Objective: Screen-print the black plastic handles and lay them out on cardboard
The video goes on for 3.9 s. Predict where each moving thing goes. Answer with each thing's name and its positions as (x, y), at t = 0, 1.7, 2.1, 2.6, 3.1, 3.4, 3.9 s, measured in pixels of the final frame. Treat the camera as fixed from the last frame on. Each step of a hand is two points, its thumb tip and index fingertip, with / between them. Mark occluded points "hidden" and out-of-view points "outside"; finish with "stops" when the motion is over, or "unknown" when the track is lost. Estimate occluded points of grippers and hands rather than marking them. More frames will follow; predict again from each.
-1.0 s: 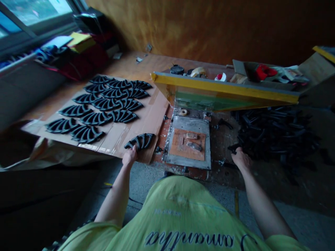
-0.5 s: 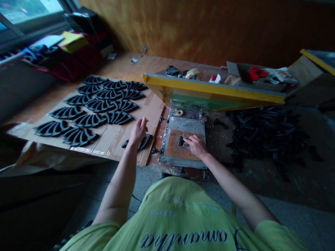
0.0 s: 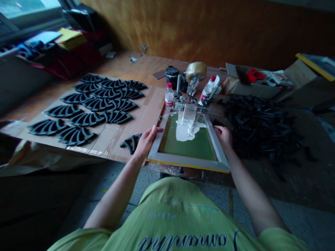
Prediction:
yellow-edged screen printing frame: (187, 139) (206, 108) (214, 94) stops
fan-shaped bunch of black handles: (132, 142) (132, 142) (132, 142) (132, 142) (132, 142) (126, 142) (122, 137)
black plastic handle: hidden (187, 141) (185, 136) (118, 151) hidden hidden hidden
black plastic handle: hidden hidden hidden hidden (221, 163) (224, 151) (186, 141)
left hand: (156, 127)/(163, 129) (154, 98)/(164, 99) (178, 134)/(181, 140) (125, 148)/(132, 152) unknown
right hand: (213, 126)/(212, 122) (194, 140)/(197, 139) (187, 140)/(189, 142) (217, 156)/(215, 153) (223, 168)/(217, 161) (222, 153)/(220, 149) (191, 141)/(193, 142)

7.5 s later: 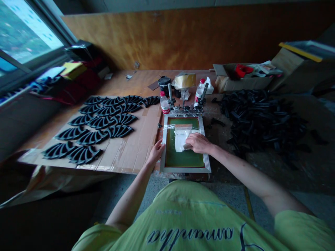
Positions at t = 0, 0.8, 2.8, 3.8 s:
yellow-edged screen printing frame: (185, 143) (190, 121) (185, 144) (184, 144)
translucent squeegee: (183, 132) (183, 107) (183, 107) (182, 135)
left hand: (166, 145)/(164, 140) (148, 110)/(157, 113) (160, 143)/(162, 139) (165, 149)/(163, 144)
right hand: (189, 146)/(188, 148) (206, 120)/(207, 122) (204, 130)/(203, 128) (187, 148)/(184, 148)

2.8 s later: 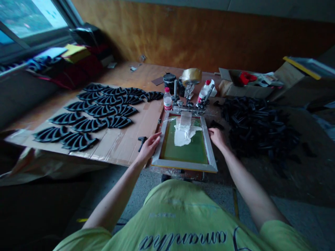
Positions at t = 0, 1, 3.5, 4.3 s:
yellow-edged screen printing frame: (184, 142) (183, 142) (198, 94) (185, 140)
translucent squeegee: (185, 120) (184, 132) hidden (186, 118)
left hand: (160, 138)/(162, 135) (163, 145)/(162, 140) (147, 123)/(147, 129) (159, 134)/(163, 135)
right hand: (204, 131)/(203, 128) (186, 146)/(182, 146) (225, 157)/(224, 153) (205, 134)/(202, 130)

